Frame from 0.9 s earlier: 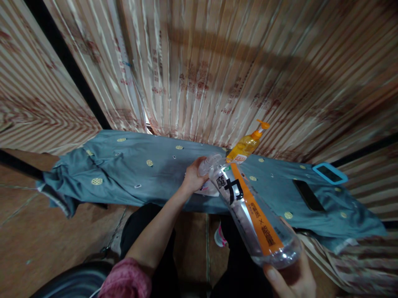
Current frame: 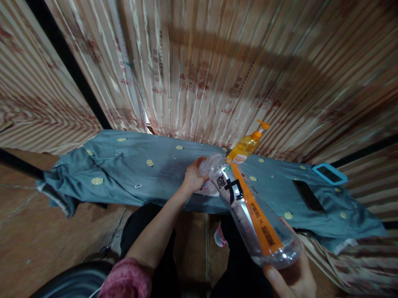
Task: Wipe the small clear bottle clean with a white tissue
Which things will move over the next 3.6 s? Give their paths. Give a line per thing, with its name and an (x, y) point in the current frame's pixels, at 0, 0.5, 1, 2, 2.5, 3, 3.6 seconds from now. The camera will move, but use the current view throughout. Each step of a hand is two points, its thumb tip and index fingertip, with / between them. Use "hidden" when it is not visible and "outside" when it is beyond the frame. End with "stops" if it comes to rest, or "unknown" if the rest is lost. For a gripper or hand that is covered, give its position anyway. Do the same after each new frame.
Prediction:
right hand: (263, 251)/(279, 224) (263, 251)/(286, 220) stops

